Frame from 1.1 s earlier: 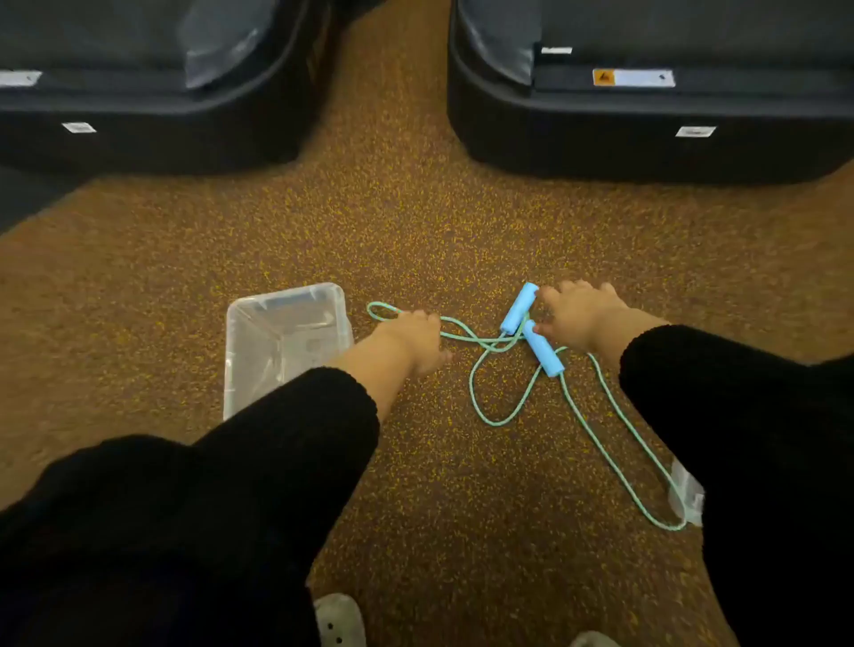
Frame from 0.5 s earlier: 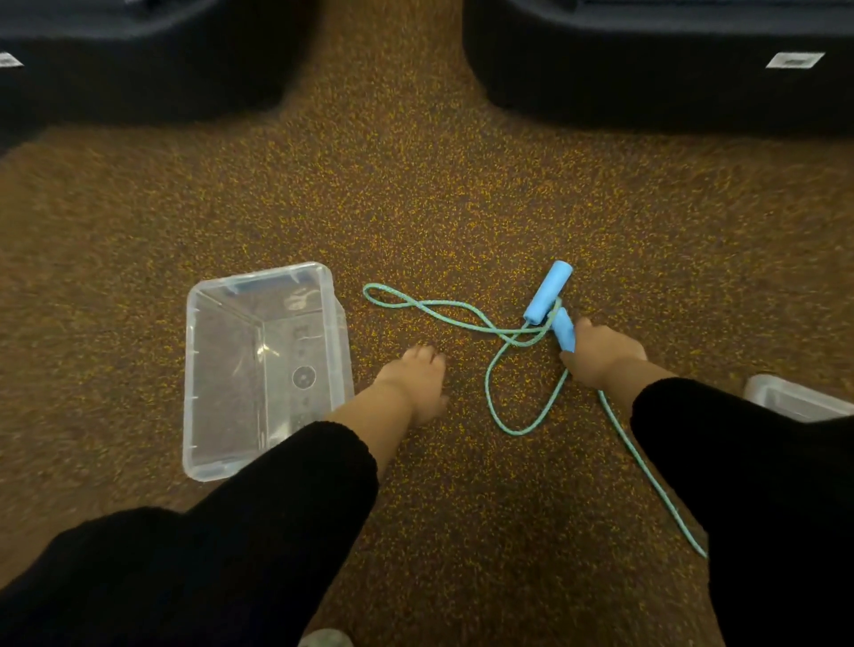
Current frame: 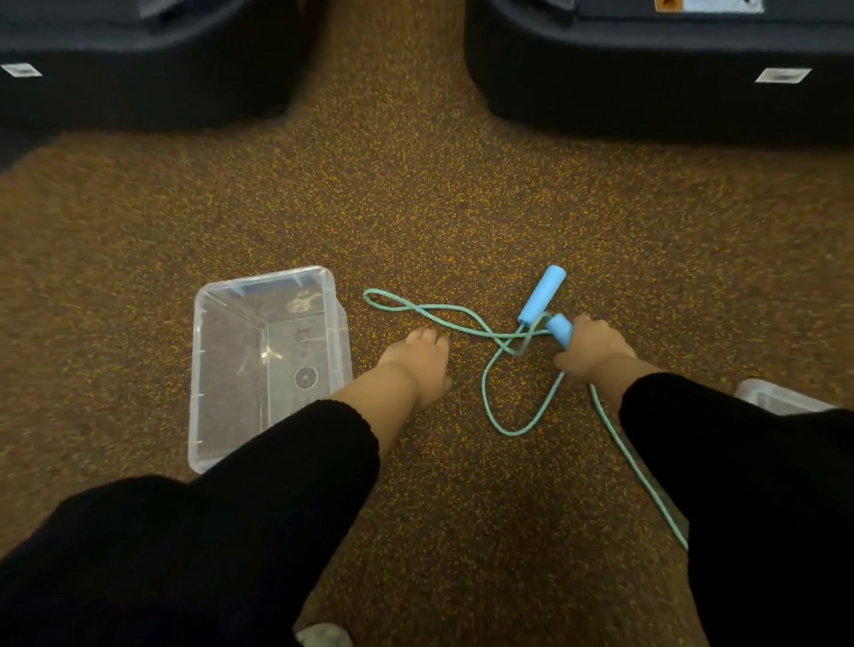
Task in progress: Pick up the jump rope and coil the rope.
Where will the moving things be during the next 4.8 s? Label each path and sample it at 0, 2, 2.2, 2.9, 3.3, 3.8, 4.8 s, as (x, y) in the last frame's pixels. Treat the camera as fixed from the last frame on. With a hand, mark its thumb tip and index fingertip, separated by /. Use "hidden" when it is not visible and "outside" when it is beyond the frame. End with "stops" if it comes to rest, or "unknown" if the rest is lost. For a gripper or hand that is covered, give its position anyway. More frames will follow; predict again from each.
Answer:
left hand: (451, 375)/(442, 332) (417, 569)/(412, 488) outside/(290, 607) unknown

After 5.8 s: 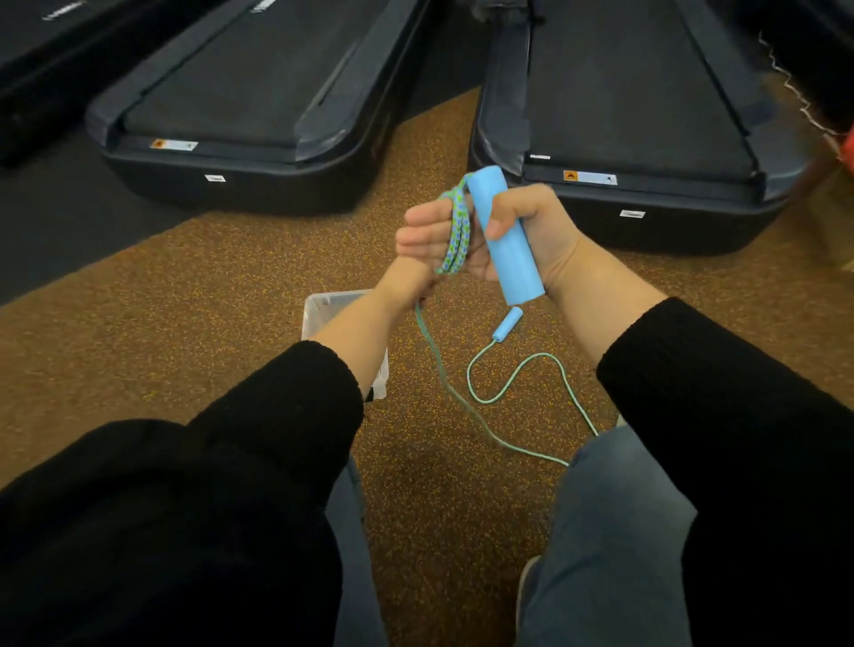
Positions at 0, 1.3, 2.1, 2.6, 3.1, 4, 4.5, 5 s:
green jump rope with blue handles: (496, 237) (512, 243) (481, 272) (478, 239) (478, 224) (501, 289) (480, 279) (472, 275)
left hand: (445, 257)/(438, 269) (476, 228)/(506, 269) (454, 162)/(454, 195) (448, 260)/(462, 256) (497, 301)/(521, 303) (490, 305)/(480, 320) (485, 230)/(471, 256) (479, 184)/(462, 213)
right hand: (467, 250)/(398, 237) (492, 235)/(469, 232) (487, 269)/(430, 264) (490, 235)/(450, 229) (490, 200)/(446, 186) (489, 283)/(477, 281) (491, 277)/(454, 277) (485, 275)/(430, 277)

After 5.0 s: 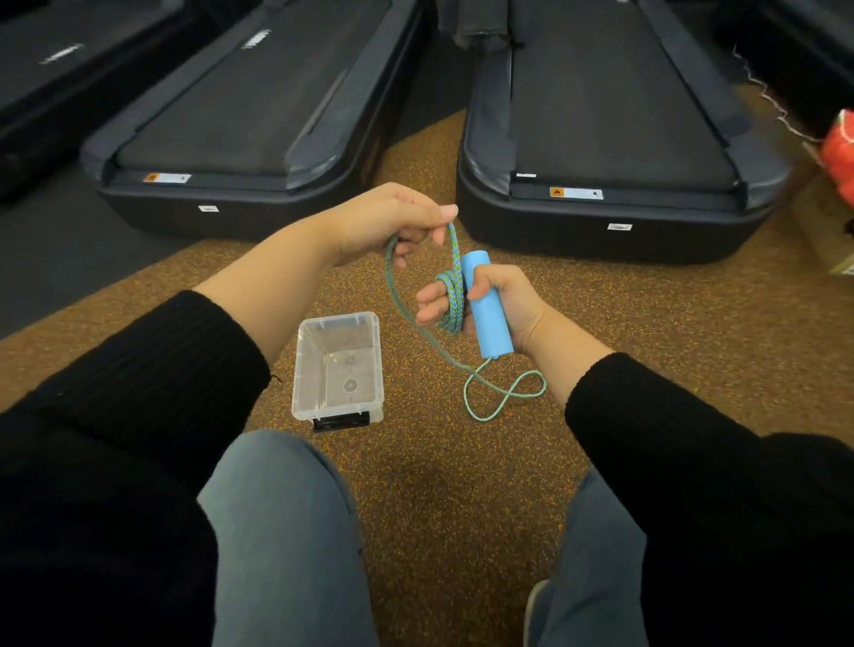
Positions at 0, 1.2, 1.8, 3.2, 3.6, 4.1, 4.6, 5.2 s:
green jump rope with blue handles: (455, 302) (462, 241) (474, 278) (444, 314) (448, 263) (447, 261) (449, 287) (450, 323)
left hand: (458, 212)/(441, 241) (451, 365)/(482, 360) (430, 340)/(464, 337) (427, 230)/(412, 266) (438, 296)/(440, 324) (465, 358)/(499, 356) (446, 334)/(468, 350) (424, 284)/(444, 299)
right hand: (466, 303)/(413, 305) (477, 227)/(427, 213) (484, 275)/(444, 257) (442, 309)/(395, 317) (457, 249)/(396, 237) (477, 239)/(479, 280) (440, 275)/(423, 281) (455, 313)/(441, 323)

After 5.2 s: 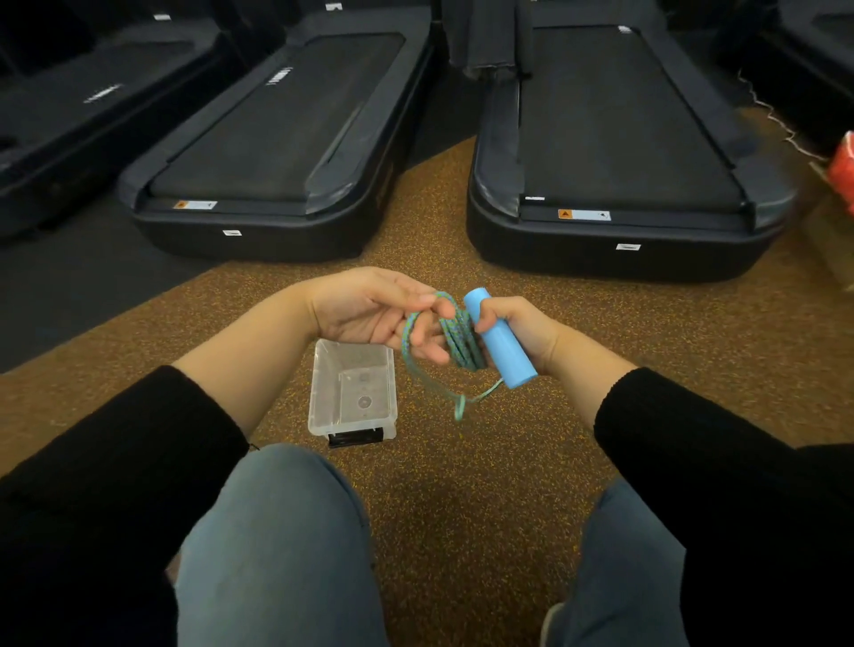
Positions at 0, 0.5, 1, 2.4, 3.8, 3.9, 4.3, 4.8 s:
green jump rope with blue handles: (462, 340) (469, 329) (462, 261) (480, 324) (470, 272) (466, 268) (462, 286) (478, 294)
left hand: (438, 304)/(457, 317) (422, 246)/(435, 260) (438, 343)/(477, 331) (447, 387)/(482, 392) (479, 329)/(493, 347) (488, 342)/(507, 357) (474, 369)/(485, 390) (468, 377)/(463, 400)
right hand: (467, 331)/(454, 340) (475, 330)/(464, 338) (489, 240)/(411, 238) (498, 310)/(439, 300) (508, 262)/(416, 246) (505, 251)/(416, 238) (494, 271)/(418, 262) (511, 281)/(437, 269)

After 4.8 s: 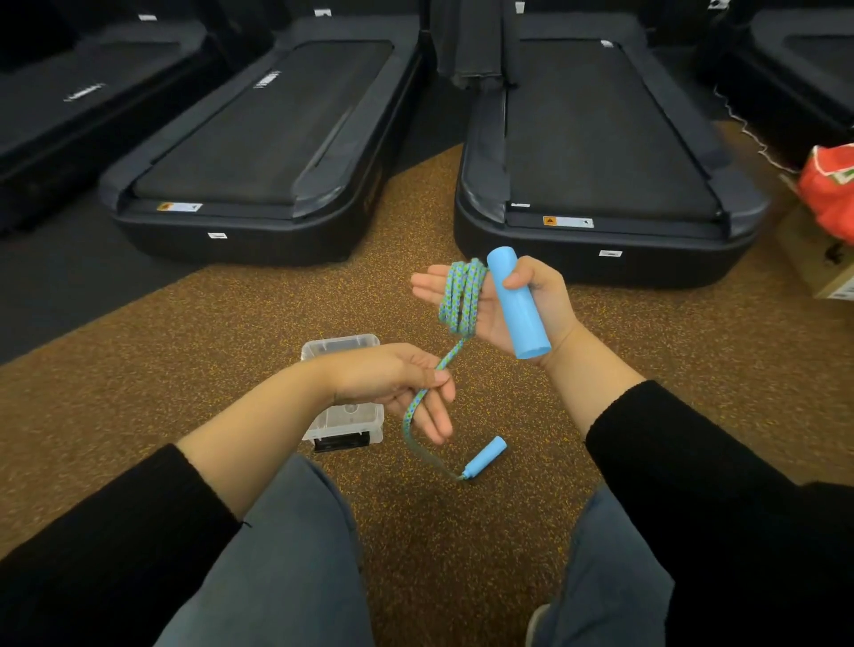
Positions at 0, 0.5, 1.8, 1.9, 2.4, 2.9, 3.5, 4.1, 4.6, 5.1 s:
green jump rope with blue handles: (463, 297) (467, 309) (461, 309) (460, 290) (477, 254) (479, 277) (484, 293) (473, 325) (471, 359) (468, 351)
left hand: (453, 379)/(448, 401) (466, 371)/(464, 398) (430, 308)/(430, 325) (434, 313)/(440, 341) (473, 331)/(489, 351) (459, 344)/(461, 367) (452, 348)/(448, 372) (453, 340)/(450, 361) (457, 308)/(447, 319) (442, 305)/(449, 321)
right hand: (495, 284)/(423, 273) (492, 296)/(436, 277) (502, 307)/(406, 281) (499, 286)/(402, 259) (516, 243)/(438, 218) (510, 263)/(446, 243) (515, 277)/(452, 261) (487, 326)/(439, 303) (510, 367)/(496, 361) (494, 354)/(458, 332)

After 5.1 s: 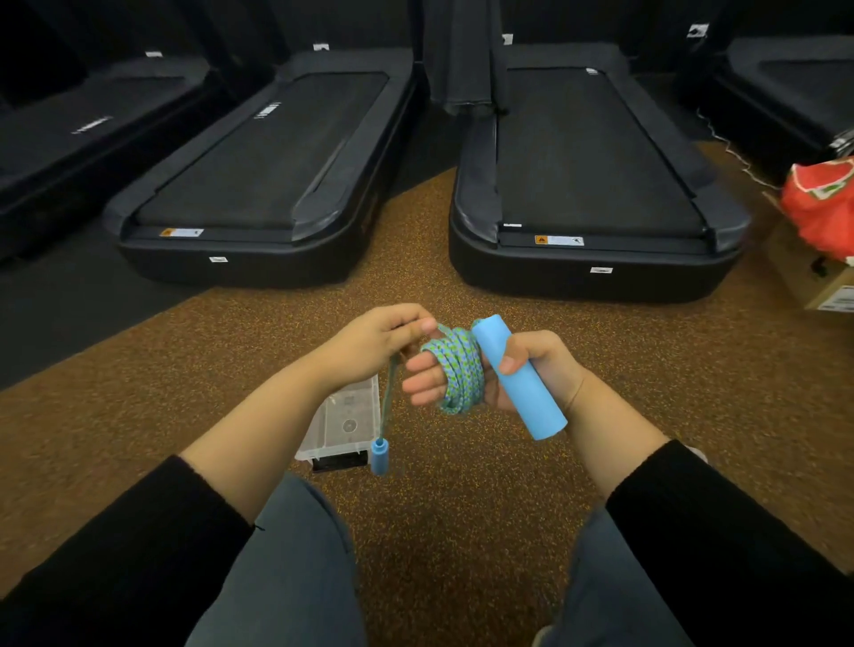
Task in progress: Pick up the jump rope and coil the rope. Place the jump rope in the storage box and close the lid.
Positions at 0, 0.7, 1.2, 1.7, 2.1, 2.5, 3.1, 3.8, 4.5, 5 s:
green jump rope with blue handles: (459, 368) (446, 325) (456, 326) (446, 347) (439, 389) (440, 388) (447, 327) (468, 329) (466, 375) (468, 394)
left hand: (433, 324)/(440, 340) (452, 366)/(460, 381) (452, 391)/(457, 411) (448, 368)/(444, 395) (435, 344)/(422, 374) (422, 321)/(407, 347) (439, 358)/(440, 381) (463, 431)/(454, 407) (460, 390)/(455, 335) (481, 388)/(474, 327)
right hand: (483, 370)/(450, 350) (485, 315)/(406, 295) (484, 316)/(422, 298) (459, 350)/(414, 332) (466, 394)/(450, 387) (467, 399)/(440, 384) (493, 315)/(401, 296) (482, 319)/(436, 301) (449, 369)/(439, 359) (460, 391)/(421, 366)

